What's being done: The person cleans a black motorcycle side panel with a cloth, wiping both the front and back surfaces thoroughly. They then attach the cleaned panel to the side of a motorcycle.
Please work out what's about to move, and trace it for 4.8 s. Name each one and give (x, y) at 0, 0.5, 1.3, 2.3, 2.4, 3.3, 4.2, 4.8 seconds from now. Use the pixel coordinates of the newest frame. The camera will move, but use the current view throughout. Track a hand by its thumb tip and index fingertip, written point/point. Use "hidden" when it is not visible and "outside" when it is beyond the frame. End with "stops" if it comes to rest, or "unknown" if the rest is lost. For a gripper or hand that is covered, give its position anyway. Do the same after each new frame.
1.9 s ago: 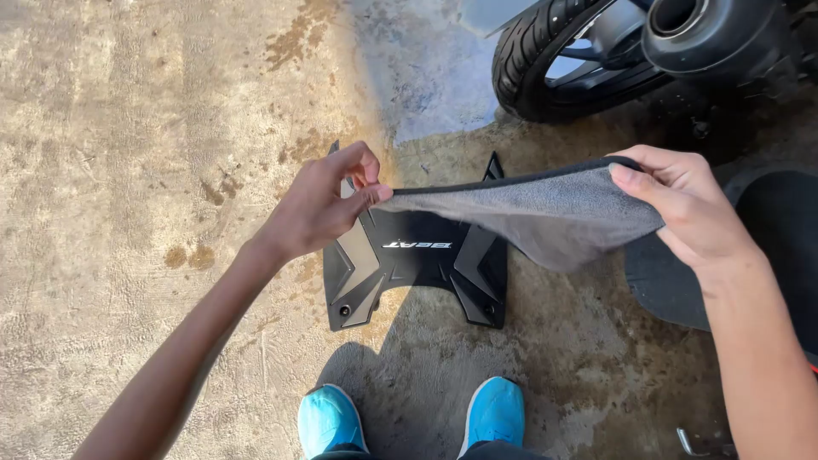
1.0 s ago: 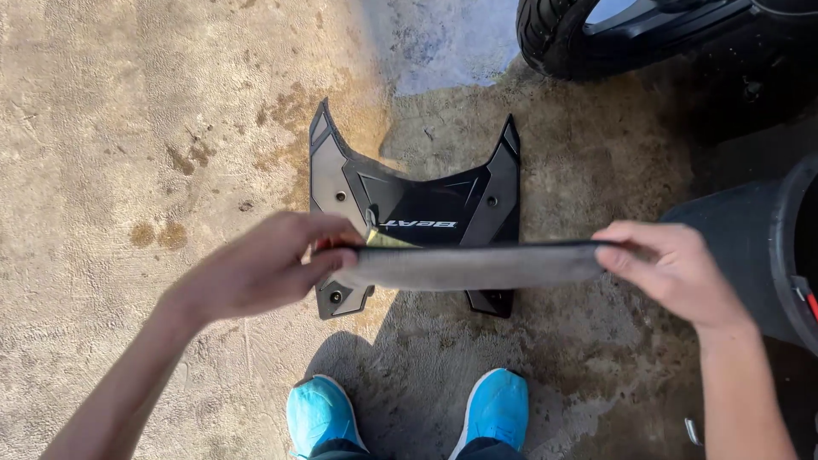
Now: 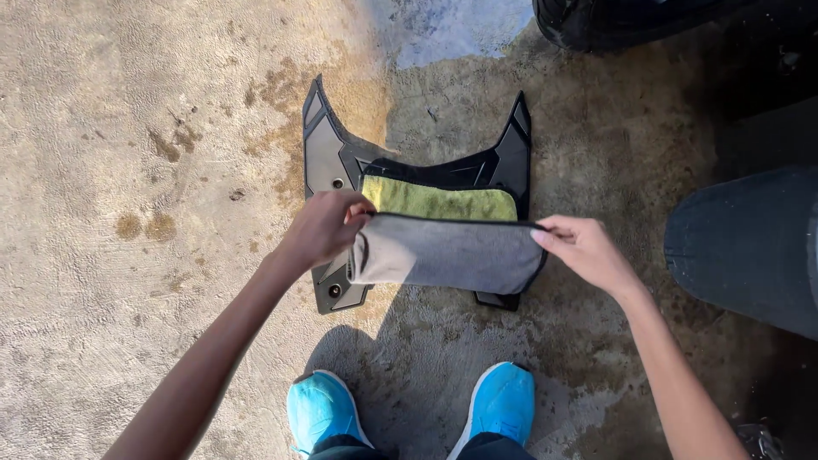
gray and green microfiber cloth: (444, 240) (440, 231) (459, 198) (587, 174) (535, 166) (490, 198) (467, 212) (428, 182)
left hand: (368, 218)/(372, 212) (383, 194)/(376, 179) (467, 250)/(485, 216) (434, 236)/(422, 198) (428, 236)/(415, 196) (470, 229)/(473, 190) (424, 264)/(452, 212) (380, 223)/(403, 176)
right hand: (535, 237)/(527, 232) (503, 202)/(511, 191) (449, 233)/(460, 204) (550, 199)/(545, 214) (496, 201)/(528, 168) (478, 236)/(481, 202) (447, 265)/(447, 226) (408, 230)/(399, 190)

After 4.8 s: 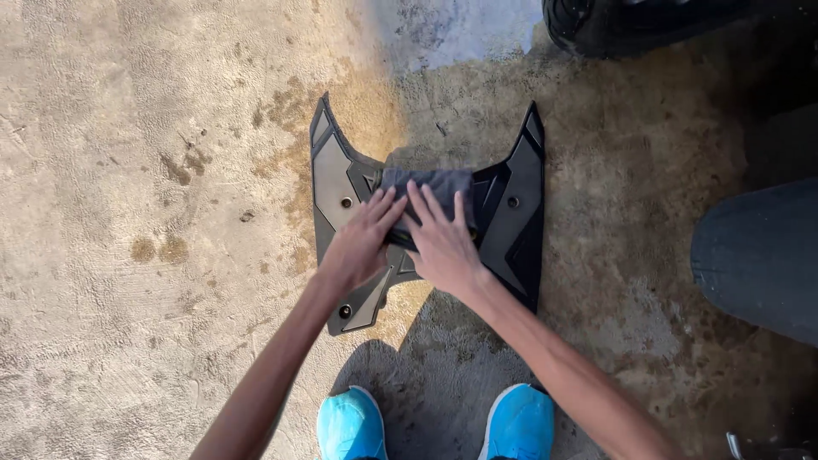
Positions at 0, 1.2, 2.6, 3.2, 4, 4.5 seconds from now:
gray and green microfiber cloth: (429, 201) (382, 222) (332, 147) (401, 212) (375, 229) (354, 282)
left hand: (383, 243)/(404, 195) (340, 267)/(354, 226) (307, 190)/(321, 139) (366, 191)/(377, 189) (350, 298)/(364, 229) (338, 347)/(350, 281)
right hand: (411, 250)/(401, 209) (370, 276)/(354, 231) (333, 207)/(316, 165) (374, 193)/(385, 195) (368, 293)/(363, 248) (355, 346)/(347, 314)

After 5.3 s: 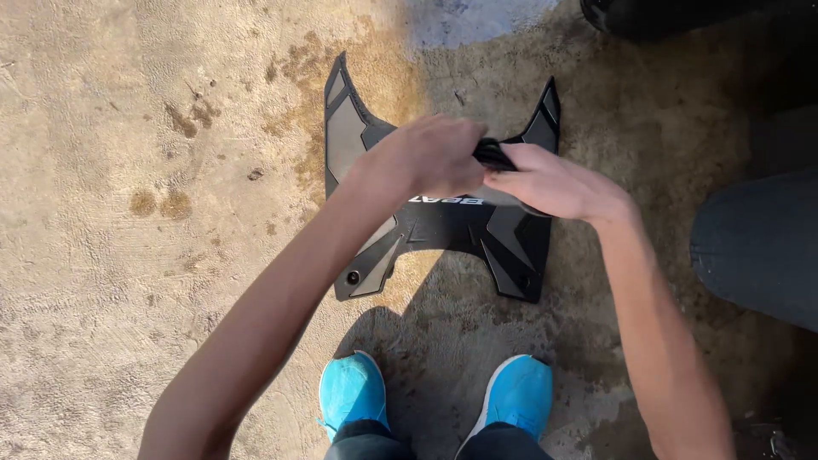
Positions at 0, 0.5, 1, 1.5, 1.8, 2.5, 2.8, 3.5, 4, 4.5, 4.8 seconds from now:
gray and green microfiber cloth: (496, 172) (477, 214) (525, 188) (442, 185) (383, 188) (540, 172) (412, 175) (486, 131) (407, 162) (540, 230) (498, 245)
left hand: (464, 175)/(462, 174) (432, 268)/(466, 210) (430, 192)/(432, 149) (375, 230)/(356, 197) (371, 234)/(364, 196) (375, 224)/(350, 190) (371, 228)/(348, 196) (380, 254)/(385, 231) (404, 218)/(392, 184) (471, 226)/(438, 173) (477, 242)/(474, 217)
right hand: (476, 186)/(476, 172) (454, 272)/(453, 218) (550, 174)/(528, 178) (407, 229)/(408, 177) (385, 239)/(361, 188) (519, 216)/(529, 169) (386, 220)/(388, 170) (536, 132)/(509, 120) (409, 207)/(384, 164) (579, 234)/(576, 218) (520, 252)/(521, 242)

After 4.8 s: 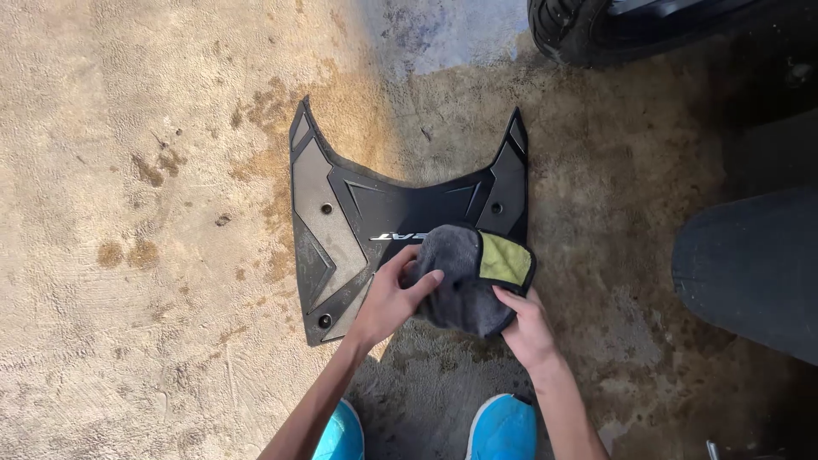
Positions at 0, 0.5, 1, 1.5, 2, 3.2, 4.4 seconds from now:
gray and green microfiber cloth: (470, 279) (497, 284) (472, 305) (466, 313) (431, 216) (427, 311) (520, 241)
black and gray BeAT motorcycle panel: (412, 235) (412, 235) (412, 235) (412, 235) (412, 235) (396, 256) (392, 263)
left hand: (445, 278)/(443, 252) (502, 369)/(504, 299) (481, 330)/(464, 310) (441, 324)/(474, 274) (402, 240)/(388, 203) (429, 385)/(440, 364) (412, 410)/(429, 378)
right hand: (495, 284)/(497, 273) (500, 289)/(473, 274) (468, 338)/(483, 329) (481, 346)/(473, 302) (442, 233)/(422, 205) (443, 316)/(432, 308) (531, 259)/(526, 234)

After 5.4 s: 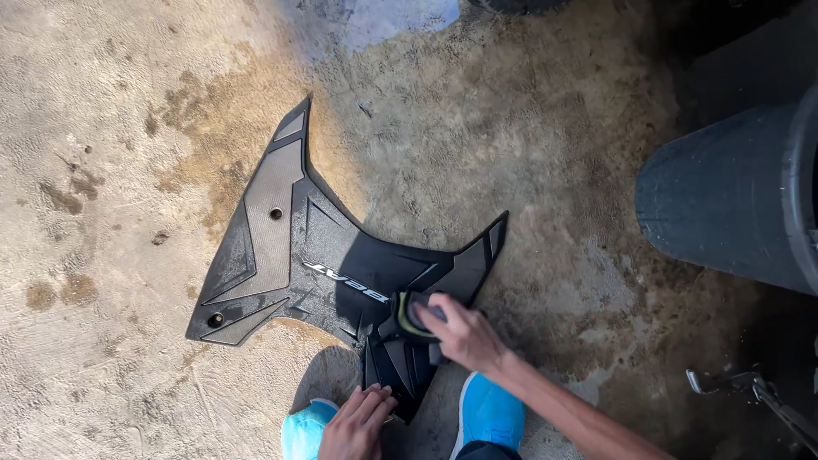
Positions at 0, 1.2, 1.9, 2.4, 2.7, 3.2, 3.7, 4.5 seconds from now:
gray and green microfiber cloth: (417, 317) (494, 210) (444, 353) (444, 368) (464, 255) (436, 274) (420, 255) (400, 304)
black and gray BeAT motorcycle panel: (348, 281) (369, 237) (367, 237) (366, 238) (367, 236) (369, 237) (362, 243) (359, 246)
left hand: (382, 422)/(394, 399) (458, 341)/(459, 310) (408, 223)/(419, 194) (408, 223)/(416, 195) (410, 223)/(420, 194) (399, 221)/(422, 194) (382, 214)/(411, 186) (377, 213)/(405, 190)
right hand: (432, 314)/(418, 303) (508, 221)/(497, 193) (478, 352)/(438, 344) (476, 377)/(441, 369) (493, 277)/(468, 257) (478, 288)/(445, 276) (449, 266)/(427, 256) (429, 333)/(401, 296)

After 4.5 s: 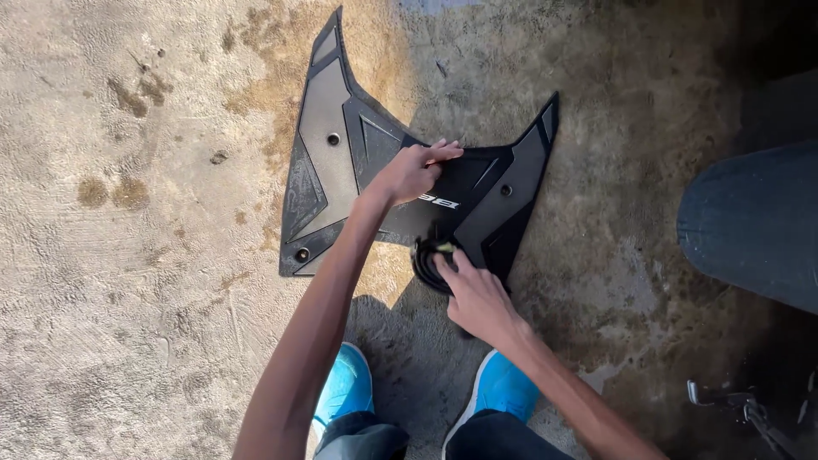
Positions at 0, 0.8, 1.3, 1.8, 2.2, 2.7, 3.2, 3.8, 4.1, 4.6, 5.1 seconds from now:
gray and green microfiber cloth: (437, 263) (501, 157) (503, 161) (389, 193) (484, 175) (574, 172) (520, 140) (541, 131) (441, 186) (456, 172) (546, 178)
black and gray BeAT motorcycle panel: (415, 197) (409, 194) (422, 198) (469, 204) (494, 206) (497, 204) (497, 206) (496, 205) (494, 205) (491, 205) (507, 197)
left hand: (434, 170)/(465, 152) (336, 163)/(338, 140) (315, 220)/(303, 185) (393, 283)/(379, 245) (432, 313)/(422, 272) (431, 309)/(417, 275) (424, 306)/(416, 268) (442, 315)/(445, 266) (437, 314)/(444, 265) (443, 316)/(450, 279) (509, 336)/(530, 302)
right hand: (460, 295)/(438, 256) (496, 187)/(509, 148) (507, 189)/(521, 151) (399, 233)/(392, 186) (487, 217)/(489, 173) (571, 192)/(583, 164) (534, 169)/(534, 129) (560, 159)/(553, 120) (447, 224)/(445, 184) (454, 208)/(458, 166) (552, 192)/(558, 160)

